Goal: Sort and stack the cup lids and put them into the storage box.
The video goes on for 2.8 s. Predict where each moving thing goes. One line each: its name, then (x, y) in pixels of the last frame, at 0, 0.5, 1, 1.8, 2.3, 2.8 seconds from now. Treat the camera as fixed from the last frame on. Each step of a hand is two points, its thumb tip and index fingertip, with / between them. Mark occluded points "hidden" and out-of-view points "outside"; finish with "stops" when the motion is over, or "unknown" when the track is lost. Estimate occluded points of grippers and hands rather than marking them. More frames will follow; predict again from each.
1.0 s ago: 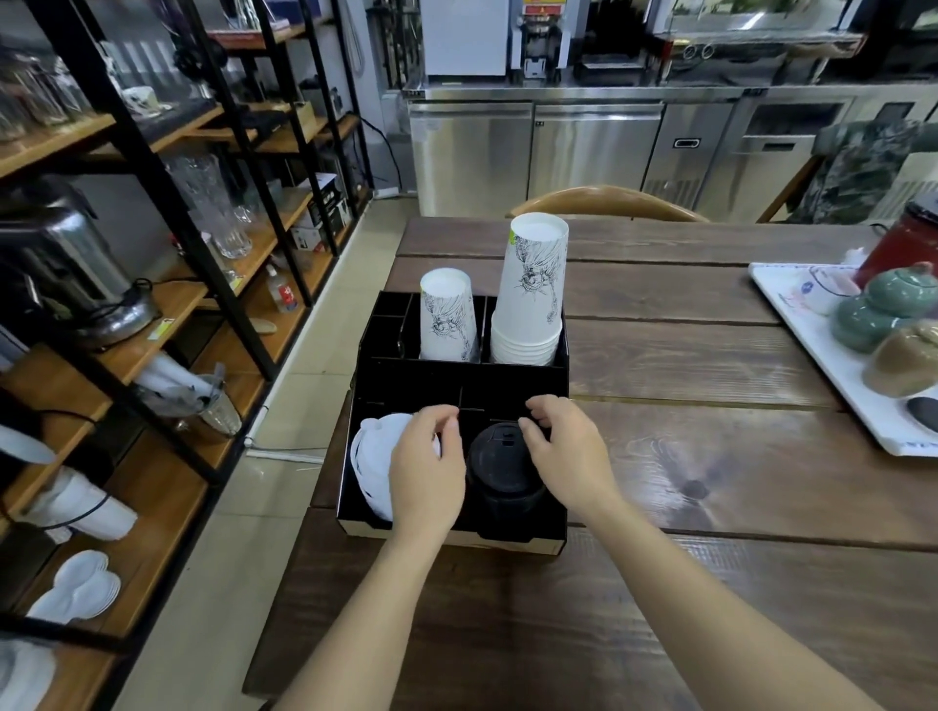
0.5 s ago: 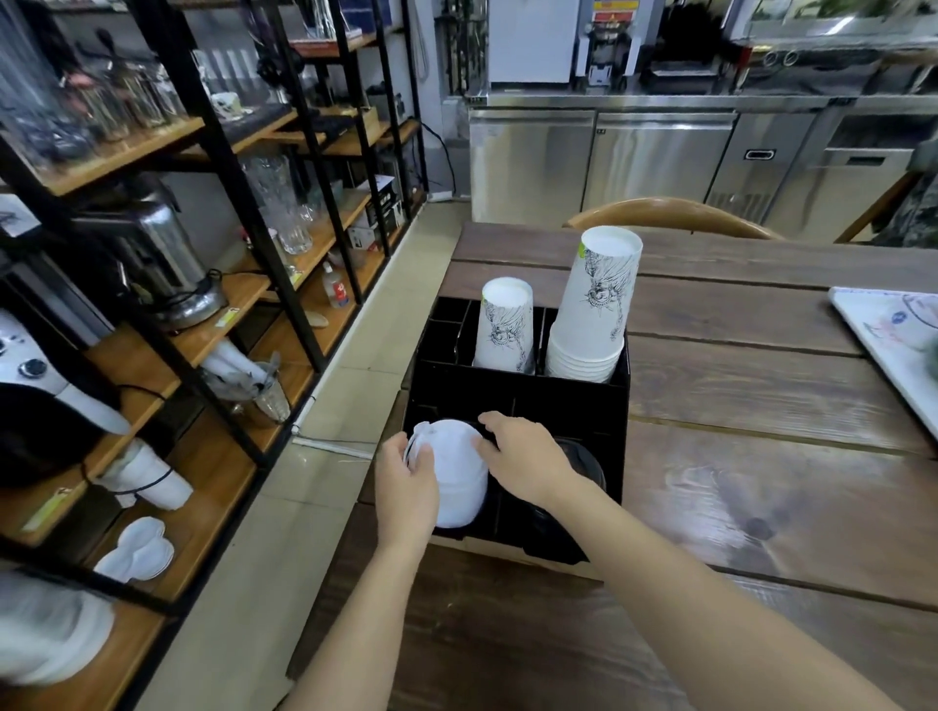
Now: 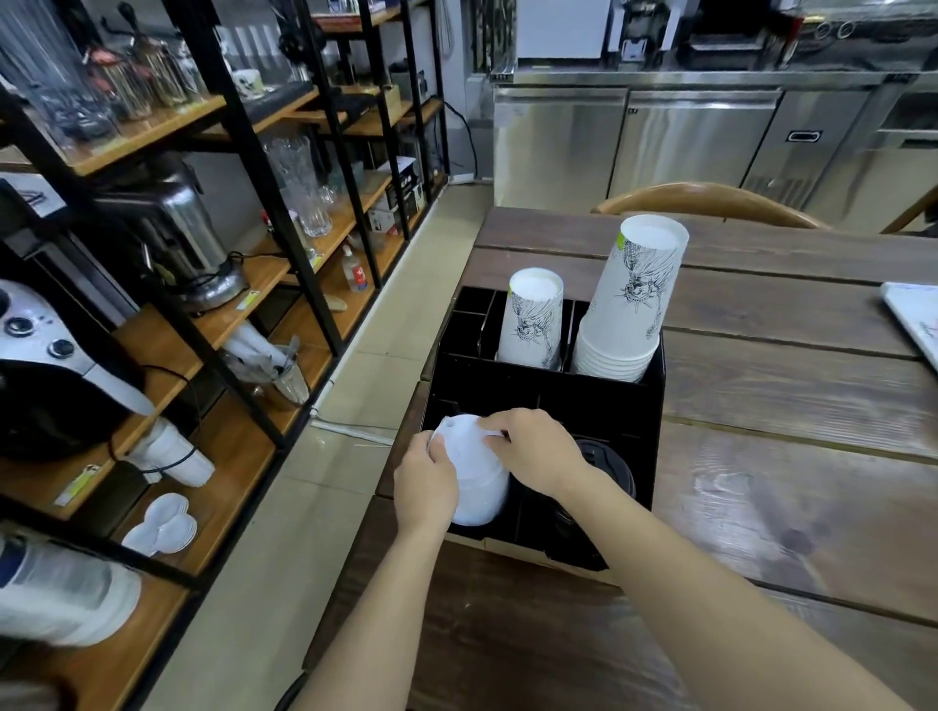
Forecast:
left hand: (431, 434)/(438, 429) (444, 432)/(444, 406) (456, 456)/(439, 447) (448, 437)/(437, 426) stops
right hand: (492, 434)/(476, 419) (486, 434)/(490, 432) (482, 425)/(465, 407) (481, 415)/(474, 421) (476, 419)/(488, 420) (490, 418)/(483, 424)

